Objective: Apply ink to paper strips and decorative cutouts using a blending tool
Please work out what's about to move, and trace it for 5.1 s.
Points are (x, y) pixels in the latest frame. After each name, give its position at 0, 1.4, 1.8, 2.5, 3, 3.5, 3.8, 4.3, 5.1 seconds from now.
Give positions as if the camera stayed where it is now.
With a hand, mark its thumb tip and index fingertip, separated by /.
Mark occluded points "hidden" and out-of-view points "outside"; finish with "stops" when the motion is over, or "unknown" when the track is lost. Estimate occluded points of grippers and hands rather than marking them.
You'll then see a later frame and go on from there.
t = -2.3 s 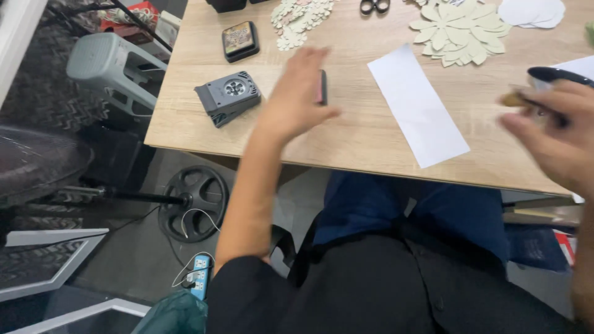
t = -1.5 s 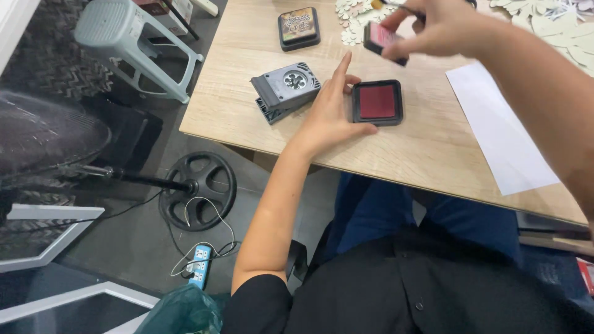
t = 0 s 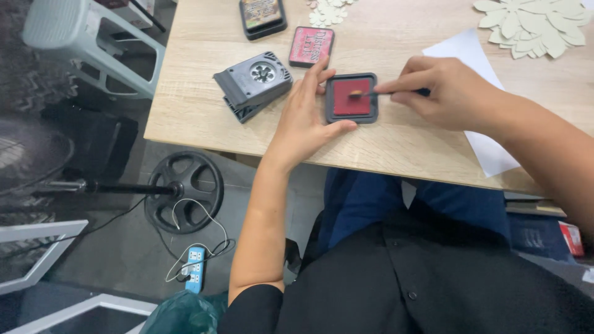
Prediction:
red ink pad base: (352, 97) (359, 87) (359, 87) (351, 90) stops
small-headed black blending brush: (399, 92) (538, 96) (502, 66) (409, 98) (540, 109) (531, 120) (523, 121) (524, 116) (513, 118)
left hand: (358, 128)/(327, 54) (479, 129)/(450, 66) (437, 128)/(398, 54) (371, 117)/(327, 62) (472, 193)/(479, 123) (468, 203)/(488, 130) stops
right hand: (399, 94)/(379, 87) (532, 102)/(513, 96) (497, 74)/(482, 59) (411, 101)/(389, 93) (555, 120)/(528, 103) (534, 130)/(521, 113) stops

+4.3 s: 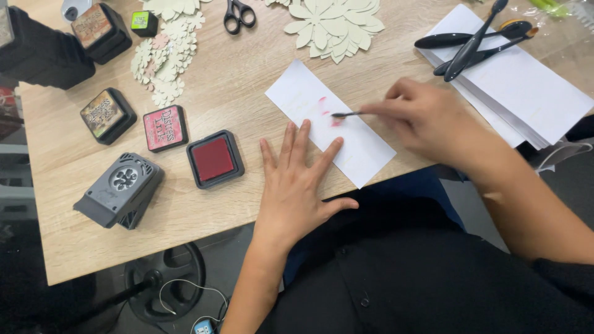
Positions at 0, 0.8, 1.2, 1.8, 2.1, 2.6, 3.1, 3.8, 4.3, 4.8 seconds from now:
small-headed black blending brush: (364, 113) (359, 117) (372, 107) (360, 109) (382, 126) (386, 139) (375, 120) (432, 78) stops
large-headed black blending brush: (464, 39) (464, 39) (464, 39) (464, 39) (464, 39) (464, 39) (464, 39) (423, 28) (447, 13) outside
right hand: (380, 120)/(361, 112) (382, 121)/(362, 113) (387, 114)/(368, 105) (380, 116)/(361, 108) (402, 125)/(381, 118) (409, 137)/(384, 133) (397, 125)/(374, 118) (426, 32)/(437, 28) outside (475, 26)/outside

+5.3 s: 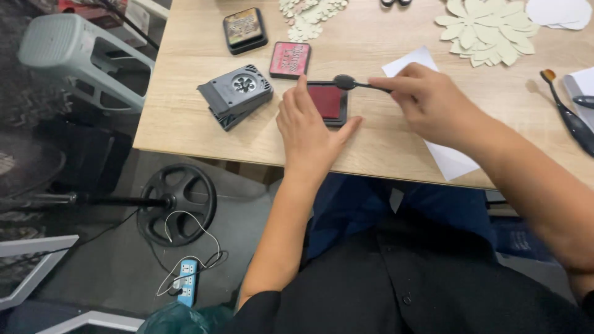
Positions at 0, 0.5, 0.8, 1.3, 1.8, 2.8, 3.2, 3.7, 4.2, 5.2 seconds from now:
large-headed black blending brush: (381, 88) (357, 92) (357, 97) (358, 93) (479, 71) (473, 78) (466, 81) (484, 68) (481, 79) (488, 140)
left hand: (361, 115)/(301, 76) (356, 116)/(303, 74) (356, 115)/(303, 73) (357, 112)/(304, 74) (443, 133)/(406, 72) (442, 133)/(402, 76) (444, 133)/(404, 76) (442, 132)/(403, 76) (442, 133)/(403, 75) (450, 154)/(405, 75)
right hand: (396, 93)/(369, 82) (378, 96)/(360, 92) (376, 99)/(358, 96) (379, 100)/(350, 91) (491, 73)/(475, 66) (484, 80)/(467, 76) (476, 82)/(458, 78) (491, 68)/(479, 61) (489, 79)/(470, 78) (512, 142)/(484, 138)

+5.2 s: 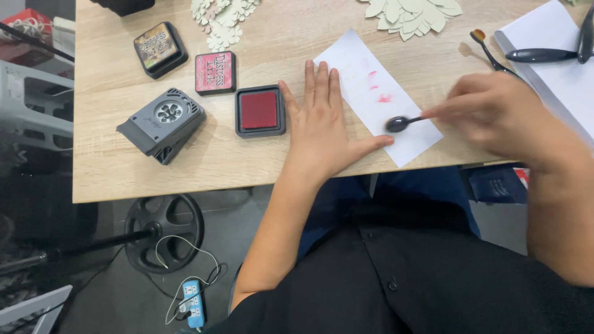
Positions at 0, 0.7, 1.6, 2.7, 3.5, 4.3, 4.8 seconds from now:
red ink pad base: (259, 110) (259, 110) (260, 107) (234, 105) stops
large-headed black blending brush: (429, 117) (483, 75) (325, 82) (393, 0) outside outside (494, 41)
small pale paper flower cutout: hidden hidden hidden hidden hidden (394, 52) (381, 129)
left hand: (394, 141)/(331, 68) (394, 147)/(329, 67) (294, 116)/(225, 82) (264, 113)/(210, 78) outside (388, 56)/(383, 38) (372, 138)/(371, 127)
right hand: (452, 114)/(424, 116) (488, 72)/(477, 64) (336, 81)/(311, 83) (395, 22)/outside outside outside unknown

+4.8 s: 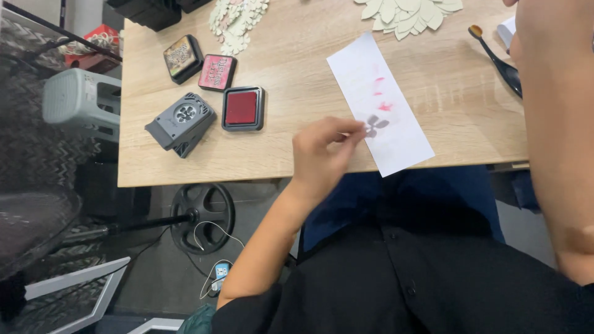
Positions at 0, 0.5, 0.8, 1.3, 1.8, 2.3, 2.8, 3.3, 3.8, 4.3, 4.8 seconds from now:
large-headed black blending brush: (496, 29) (456, 80) (432, 109) (436, 113) (421, 128) (421, 130) (425, 135) (434, 139) (437, 121) (441, 113) (430, 107)
white paper strip: (381, 104) (381, 104) (381, 104) (381, 104) (381, 104) (378, 99) (388, 96) (394, 94) stops
small pale paper flower cutout: (374, 124) (378, 135) (381, 143) (381, 143) (385, 139) (384, 138) (385, 135) stops
left hand: (365, 133)/(362, 122) (367, 161)/(376, 148) (383, 171)/(380, 150) (383, 172)/(381, 151) (387, 184)/(387, 152) (389, 189)/(386, 150) (390, 195)/(386, 149) stops

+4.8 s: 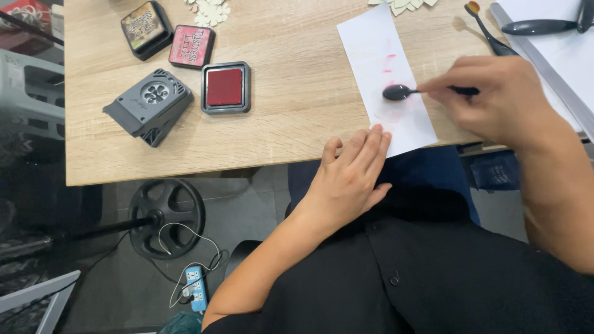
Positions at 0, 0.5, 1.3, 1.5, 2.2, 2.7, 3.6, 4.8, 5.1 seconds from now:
large-headed black blending brush: (428, 91) (420, 89) (408, 104) (413, 104) (432, 97) (433, 102) (446, 108) (419, 92) (402, 104)
right hand: (431, 91)/(422, 90) (424, 87)/(411, 87) (408, 106)/(397, 104) (421, 103)/(409, 101) (435, 100)/(424, 98) (439, 102)/(424, 102) (448, 109)/(435, 108) (421, 90)/(410, 90) (404, 103)/(395, 103)

